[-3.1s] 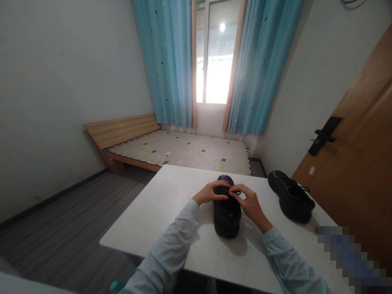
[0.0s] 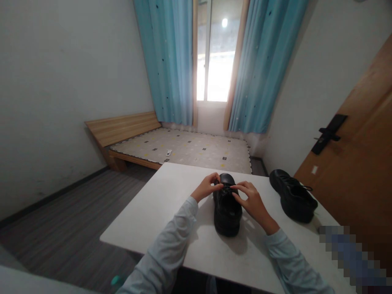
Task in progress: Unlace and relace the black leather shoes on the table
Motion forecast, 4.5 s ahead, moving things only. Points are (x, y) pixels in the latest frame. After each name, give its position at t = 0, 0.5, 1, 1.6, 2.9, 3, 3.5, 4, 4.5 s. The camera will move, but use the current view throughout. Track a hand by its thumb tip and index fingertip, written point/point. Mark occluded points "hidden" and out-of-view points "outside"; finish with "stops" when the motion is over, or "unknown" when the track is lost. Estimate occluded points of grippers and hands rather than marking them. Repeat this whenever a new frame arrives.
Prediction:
left hand: (225, 186)/(220, 184) (212, 178)/(210, 173) (231, 193)/(226, 189) (227, 191)/(226, 189) stops

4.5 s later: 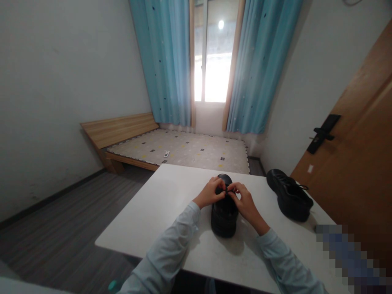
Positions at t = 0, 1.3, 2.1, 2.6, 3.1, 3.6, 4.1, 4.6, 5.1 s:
black shoelace: (227, 189) (231, 188) (235, 189) (235, 195) (232, 190) stops
left hand: (224, 193)/(225, 190) (228, 194)/(226, 190) (224, 194)/(225, 191) (221, 194)/(223, 198) (222, 188)/(227, 184) (226, 193)/(230, 187) stops
right hand: (230, 192)/(228, 191) (234, 190)/(233, 185) (248, 180)/(247, 180) (260, 177)/(239, 185) (234, 191)/(234, 191) (232, 191)/(233, 191) (232, 188)/(233, 190) (232, 187)/(232, 188) (233, 188)/(235, 184)

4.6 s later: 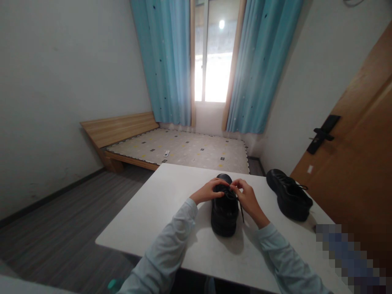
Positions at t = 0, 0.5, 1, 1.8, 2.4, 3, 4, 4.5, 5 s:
right hand: (231, 185)/(231, 187) (231, 187)/(234, 183) (235, 188)/(232, 187) (244, 185)/(245, 185) (246, 180)/(247, 183) (246, 179)/(248, 181) (232, 195)/(230, 182) (226, 203)/(227, 182) (226, 202)/(226, 182)

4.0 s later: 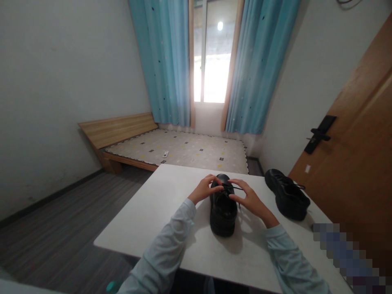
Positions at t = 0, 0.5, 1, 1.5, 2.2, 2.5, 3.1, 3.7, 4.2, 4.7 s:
left hand: (223, 188)/(222, 185) (224, 190)/(222, 189) (226, 191)/(222, 190) (223, 186)/(222, 187) (223, 190)/(224, 185) (219, 184)/(221, 183) (218, 182)/(221, 182) (222, 181)/(223, 181) (219, 186)/(220, 185) (217, 186)/(217, 185)
right hand: (230, 195)/(229, 182) (225, 203)/(225, 182) stops

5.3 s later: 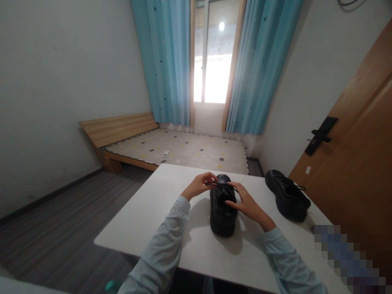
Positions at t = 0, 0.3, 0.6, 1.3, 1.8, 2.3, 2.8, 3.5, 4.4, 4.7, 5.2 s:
black shoelace: (223, 185) (227, 187) (228, 189) (229, 188) (230, 188) stops
left hand: (218, 186)/(217, 182) (216, 189)/(220, 193) (211, 176)/(213, 191) (223, 192)/(224, 183) (224, 194)/(225, 186) (224, 194)/(225, 186) (224, 194)/(225, 186) (224, 194)/(225, 183) stops
right hand: (226, 201)/(227, 184) (230, 192)/(228, 185) (236, 187)/(234, 186) (230, 187)/(232, 189) (231, 185)/(232, 188) (233, 185)/(232, 187) (231, 186)/(231, 185) (231, 186)/(232, 188) (233, 188)/(231, 187) (233, 189)/(233, 190) (240, 187)/(242, 189)

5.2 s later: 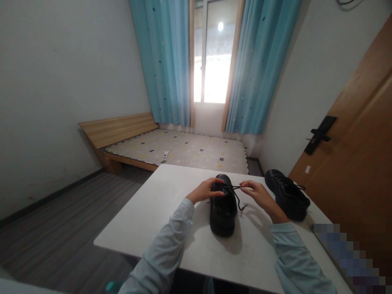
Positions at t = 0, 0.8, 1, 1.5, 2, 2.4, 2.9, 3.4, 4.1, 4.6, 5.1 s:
black shoelace: (233, 189) (233, 189) (234, 189) (235, 188) (235, 187) (235, 187) (229, 188) (226, 188) (224, 187) stops
left hand: (224, 195)/(225, 183) (224, 195)/(225, 183) (224, 195)/(225, 183) (224, 195)/(225, 184) (223, 195)/(224, 184) (223, 194)/(225, 184) (222, 189)/(219, 184) (222, 187)/(220, 187) stops
right hand: (240, 188)/(242, 189) (240, 182)/(242, 185) (241, 186)/(242, 188) (244, 185)/(246, 188) (251, 185)/(254, 187) (245, 190)/(245, 187) (234, 194)/(231, 183) (227, 199)/(226, 182) stops

